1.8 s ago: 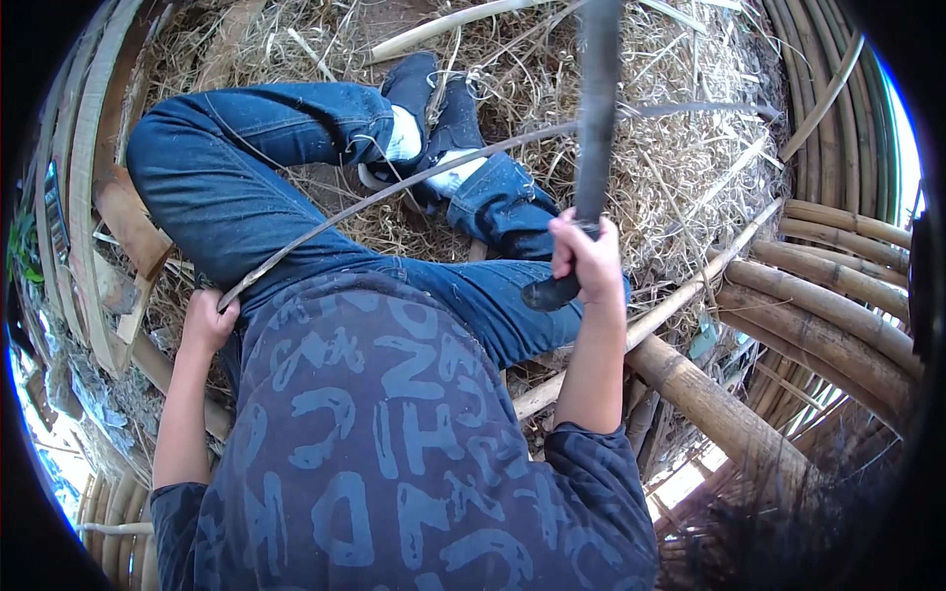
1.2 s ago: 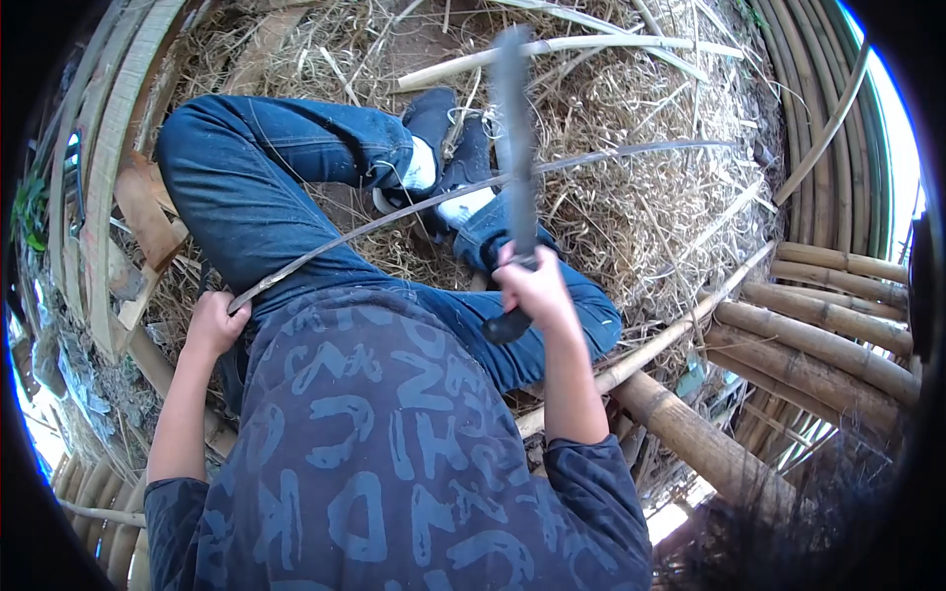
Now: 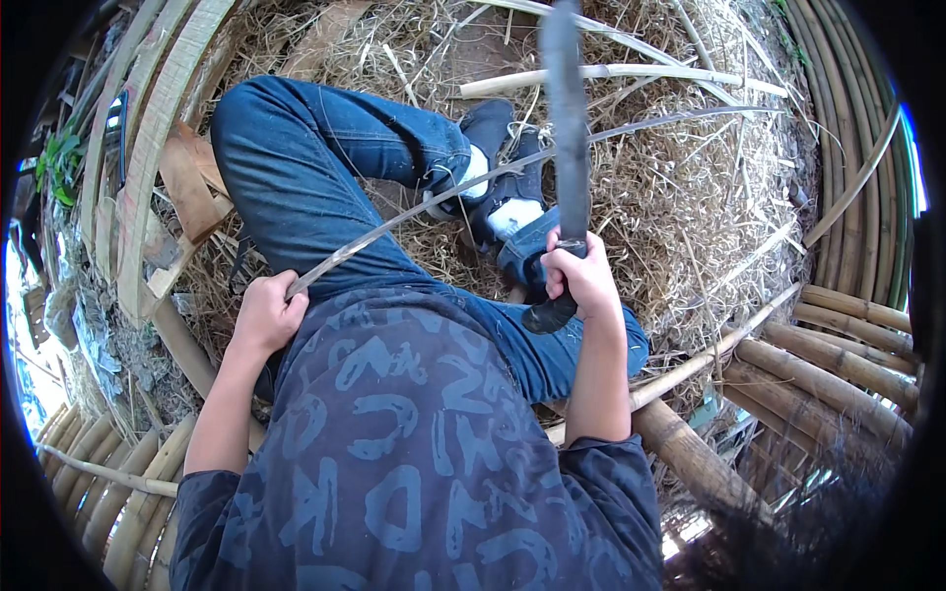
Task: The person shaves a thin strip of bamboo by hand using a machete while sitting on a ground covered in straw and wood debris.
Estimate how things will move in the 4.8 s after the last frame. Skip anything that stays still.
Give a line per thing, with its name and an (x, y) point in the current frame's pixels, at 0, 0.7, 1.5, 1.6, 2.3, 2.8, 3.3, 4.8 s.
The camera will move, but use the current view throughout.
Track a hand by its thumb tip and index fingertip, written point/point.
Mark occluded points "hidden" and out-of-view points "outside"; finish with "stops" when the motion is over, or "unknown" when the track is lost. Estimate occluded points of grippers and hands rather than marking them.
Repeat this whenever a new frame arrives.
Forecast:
machete with black handle: (572, 170) (503, 191) (477, 192) (555, 172) (602, 211) (596, 230) (606, 229) (557, 253)
long thin bamboo strip: (503, 168) (521, 159) (509, 143) (522, 145) (652, 182) (663, 204) (693, 187) (698, 207)
left hand: (301, 290)/(293, 296) (329, 266)/(306, 283) (346, 258)/(327, 270) (365, 243)/(343, 253) (443, 235)/(423, 227) (474, 244)/(454, 238) (490, 254)/(461, 249) (500, 278)/(472, 288)
right hand: (539, 257)/(545, 249) (510, 282)/(516, 276) (496, 295)/(501, 286) (524, 283)/(532, 274) (552, 326)/(562, 317) (551, 350)/(560, 339) (552, 350)/(561, 340) (546, 396)/(547, 381)

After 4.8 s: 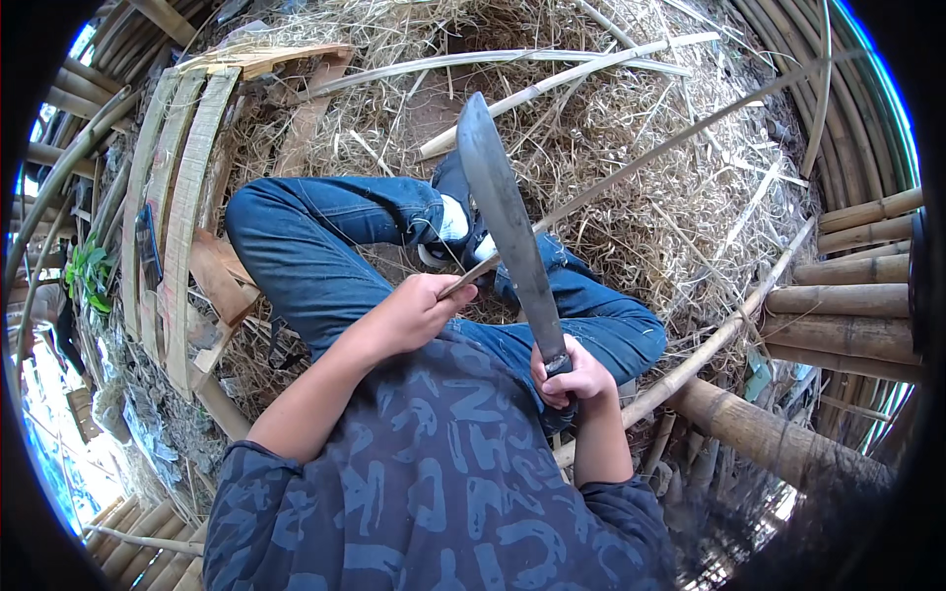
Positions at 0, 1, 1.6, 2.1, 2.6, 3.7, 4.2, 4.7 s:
machete with black handle: (520, 259) (511, 213) (512, 197) (523, 203) (566, 173) (709, 171) (456, 202) (434, 228)
long thin bamboo strip: (628, 170) (663, 198) (641, 182) (645, 184) (629, 168) (646, 175) (634, 175) (587, 208)
left hand: (472, 292)/(454, 308) (493, 321)/(482, 324) (477, 323)/(471, 320) (475, 304)/(468, 303) (446, 307)/(440, 302) (387, 325)/(380, 322) (403, 295)/(392, 291) (390, 327)/(381, 324)
right hand: (547, 389)/(546, 376) (596, 282)/(617, 264) (602, 273)/(616, 273) (613, 264)/(628, 262) (609, 264)/(623, 262) (694, 253)/(699, 254) (528, 274)/(546, 262) (485, 297)/(493, 290)

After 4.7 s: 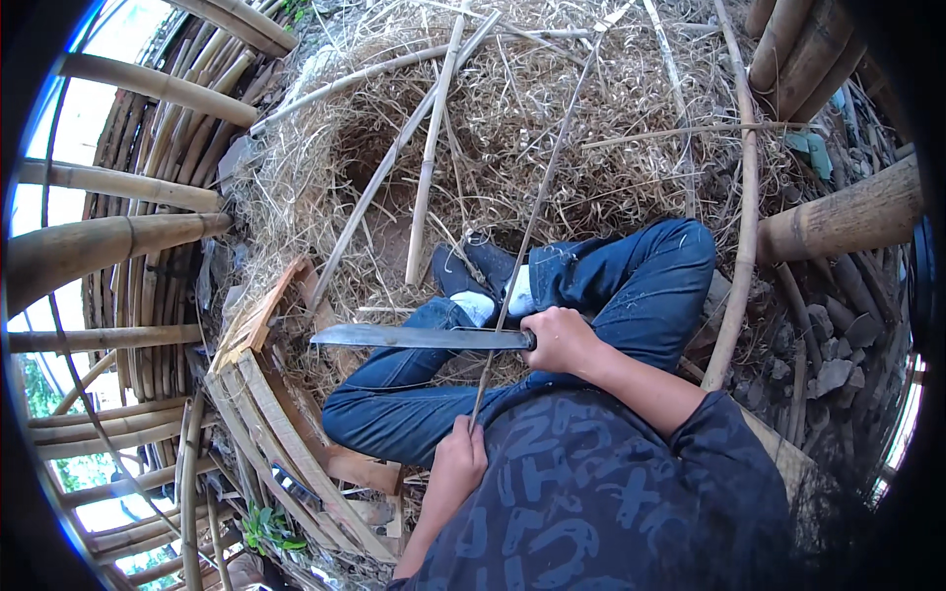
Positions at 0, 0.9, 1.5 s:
machete with black handle: (451, 338) (495, 262) (531, 220)
long thin bamboo strip: (535, 214) (542, 223) (533, 245)
right hand: (528, 350)/(532, 337) (571, 295)/(578, 285) (612, 249)/(616, 242)

